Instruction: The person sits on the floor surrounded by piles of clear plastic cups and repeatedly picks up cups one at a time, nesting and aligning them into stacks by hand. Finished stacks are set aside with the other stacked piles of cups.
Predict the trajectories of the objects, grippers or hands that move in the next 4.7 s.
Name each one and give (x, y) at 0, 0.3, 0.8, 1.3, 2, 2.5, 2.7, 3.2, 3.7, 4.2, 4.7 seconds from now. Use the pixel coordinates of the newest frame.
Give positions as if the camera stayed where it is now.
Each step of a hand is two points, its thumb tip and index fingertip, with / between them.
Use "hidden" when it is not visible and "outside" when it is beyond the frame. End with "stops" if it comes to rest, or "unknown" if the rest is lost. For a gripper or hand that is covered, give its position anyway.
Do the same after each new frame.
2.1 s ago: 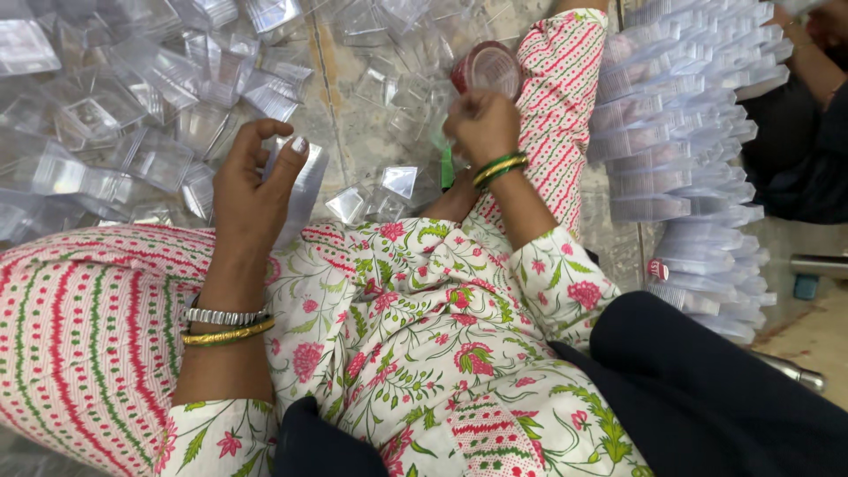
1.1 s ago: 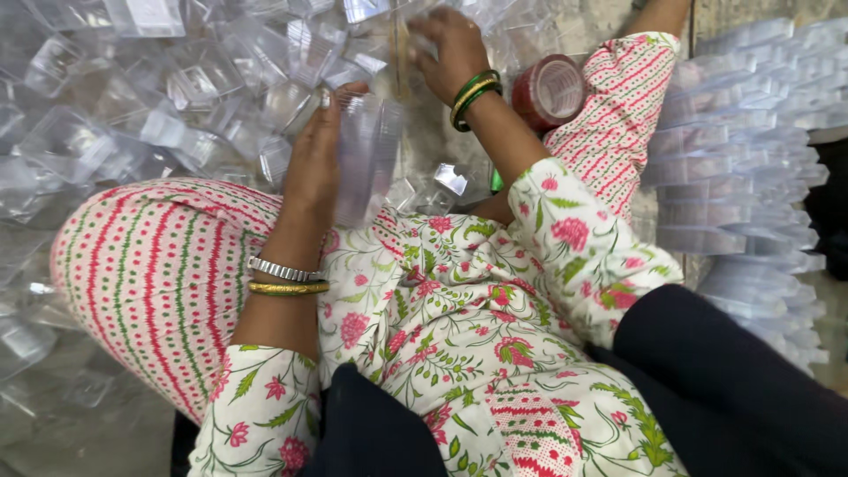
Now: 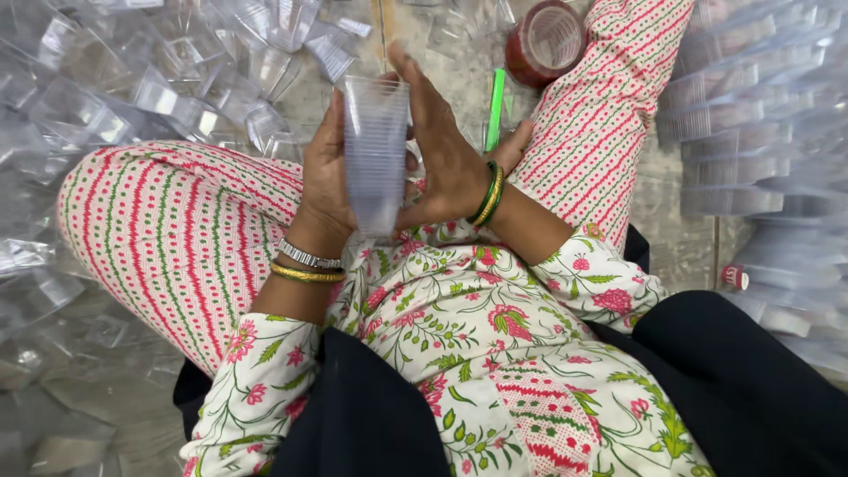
tall stack of clear plastic cups: (375, 154) (367, 146) (370, 157) (397, 158) (403, 153) (405, 153) (404, 152) (409, 152) (414, 153) (393, 162) (359, 198)
left hand: (329, 89)/(393, 88) (295, 99)/(357, 84) (328, 117)/(365, 95) (372, 130)/(378, 104) (373, 132)/(398, 135) (383, 137)/(397, 129) (382, 138)/(393, 131) (392, 145)/(409, 148) (388, 144)/(405, 150) (364, 156)/(387, 158) (343, 141)/(373, 145)
right hand: (382, 228)/(408, 64) (380, 233)/(415, 75) (390, 243)/(421, 66) (432, 144)/(393, 92) (440, 133)/(405, 80) (441, 135)/(412, 79) (440, 132)/(413, 79) (454, 108)/(424, 63) (459, 119)/(431, 69) (445, 117)/(444, 48) (561, 19)/outside

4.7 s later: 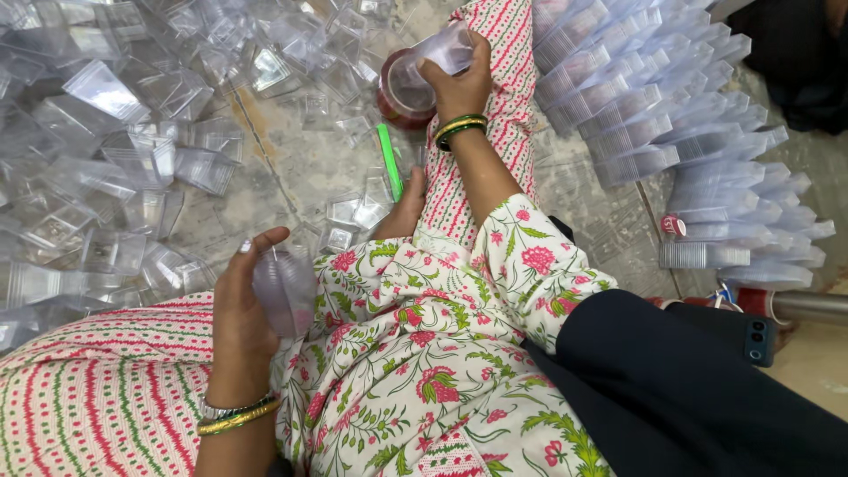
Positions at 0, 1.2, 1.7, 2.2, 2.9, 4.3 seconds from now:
tall stack of clear plastic cups: (285, 289) (275, 262) (325, 267) (345, 287) (401, 199) (610, 168)
left hand: (247, 245)/(283, 233) (198, 231)/(255, 191) (285, 240)/(302, 203) (315, 261)/(335, 212) (293, 222)/(352, 209) (209, 246)/(235, 230)
right hand: (420, 55)/(463, 19) (362, 116)/(368, 110) (311, 193)/(308, 187) (368, 234)/(354, 206) (391, 286)/(469, 139) unknown

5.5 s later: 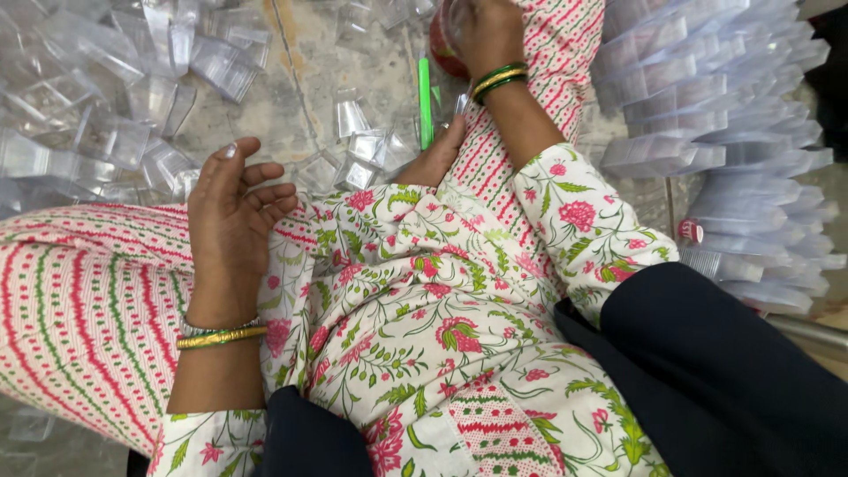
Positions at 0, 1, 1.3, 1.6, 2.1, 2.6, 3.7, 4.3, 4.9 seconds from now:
short stack of clear plastic cups: hidden hidden hidden hidden hidden hidden (344, 144) (323, 165) (318, 164)
green utility knife: (425, 102) (425, 102) (425, 102) (425, 102) (384, 60) (400, 16) (384, 118) stops
left hand: (231, 153)/(251, 145) (136, 118)/(33, 98) (201, 123)/(119, 86) (252, 137)/(184, 97) (202, 152)/(190, 127) (215, 156)/(216, 137) (334, 192)/(297, 113) (342, 197)/(313, 127) (334, 192)/(304, 131)

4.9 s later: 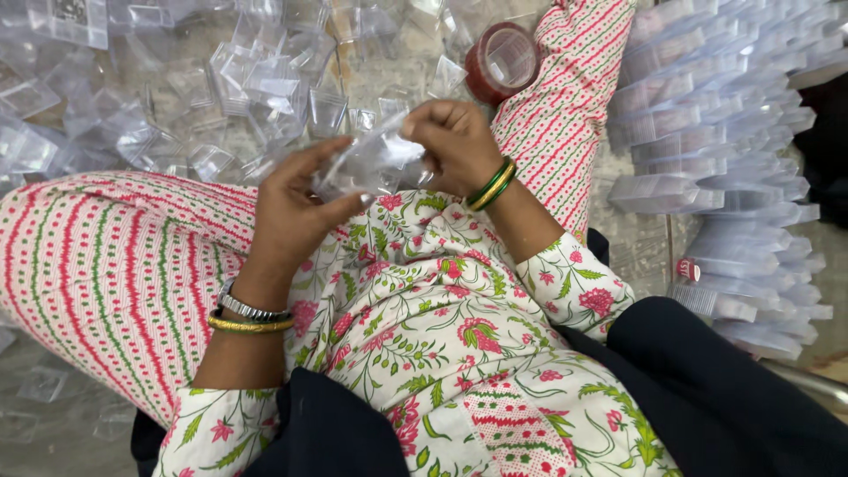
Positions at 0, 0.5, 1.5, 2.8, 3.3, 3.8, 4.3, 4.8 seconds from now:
short stack of clear plastic cups: (352, 170) (298, 171) (340, 176) (301, 166) (325, 168) stops
clear plastic cup: (395, 143) (433, 73) hidden hidden hidden hidden hidden hidden
clear plastic cup: hidden hidden hidden hidden hidden hidden (388, 121) (420, 77)
left hand: (365, 196)/(346, 138) (307, 142)/(302, 143) (354, 170)/(347, 162) (281, 124)/(273, 124) (347, 166)/(324, 125) (359, 178)/(327, 115) (351, 168)/(332, 141) (341, 160)/(329, 137)
right hand: (414, 126)/(413, 129) (444, 72)/(450, 53) (398, 104)/(396, 91) (342, 112)/(345, 94) (392, 129)/(394, 112) (402, 139)/(406, 122) (413, 130)/(418, 115) (447, 96)/(450, 86)

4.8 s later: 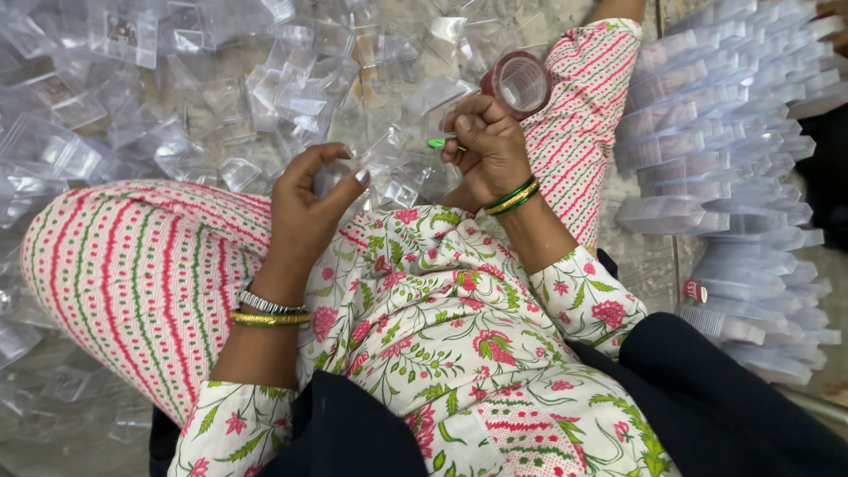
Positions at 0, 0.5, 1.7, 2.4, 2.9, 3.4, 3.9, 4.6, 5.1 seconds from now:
short stack of clear plastic cups: (342, 179) (339, 173) (349, 177) (334, 183) (302, 178) (288, 180) stops
clear plastic cup: (437, 101) (414, 215) hidden hidden hidden hidden hidden hidden hidden
left hand: (360, 177)/(350, 155) (355, 182)/(339, 153) (363, 190)/(349, 142) (330, 159)/(326, 133) (263, 137)/(291, 132) (247, 140)/(271, 136) (254, 138)/(273, 135) stops
right hand: (462, 119)/(465, 110) (419, 187)/(395, 140) (403, 142)/(388, 119) (372, 96)/(362, 88) (488, 59)/(488, 41) (467, 129)/(471, 124) (427, 136)/(448, 147) (410, 92)/(411, 113) (434, 179)/(432, 167)

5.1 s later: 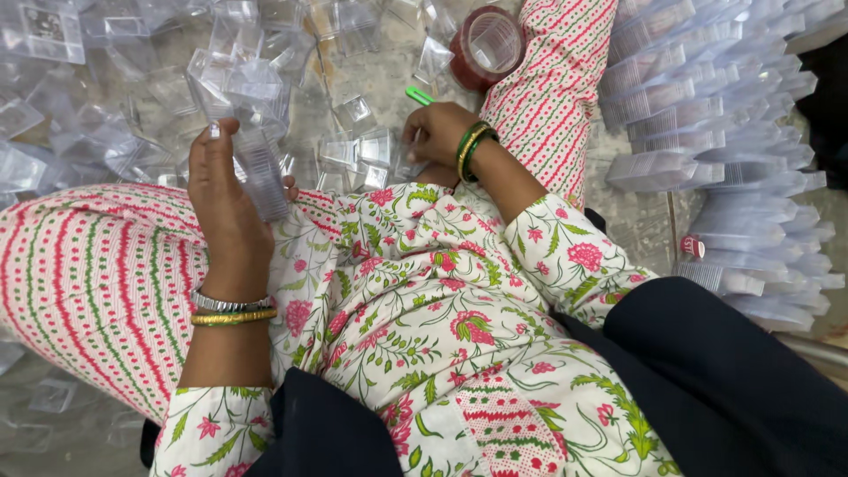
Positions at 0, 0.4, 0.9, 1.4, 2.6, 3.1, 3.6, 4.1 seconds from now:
short stack of clear plastic cups: (261, 172) (266, 168) (274, 172) (315, 185) (293, 177) (306, 182) (307, 182) (322, 190)
clear plastic cup: hidden (357, 113) (332, 125) (357, 109) hidden hidden hidden hidden
clear plastic cup: hidden hidden hidden hidden (371, 33) (373, 9) (371, 35) (348, 76)
left hand: (214, 131)/(234, 125) (221, 124)/(239, 120) (239, 130)/(253, 127) (299, 154)/(311, 148) (258, 130)/(277, 120) (284, 137)/(292, 123) (289, 145)/(294, 130) (319, 151)/(319, 139)
right hand: (415, 153)/(412, 140) (371, 124)/(385, 120) (346, 137)/(344, 118) (383, 125)/(378, 108) (389, 56)/(393, 55) (373, 23)/(388, 18) (391, 28)/(389, 14) (361, 76)/(355, 64)

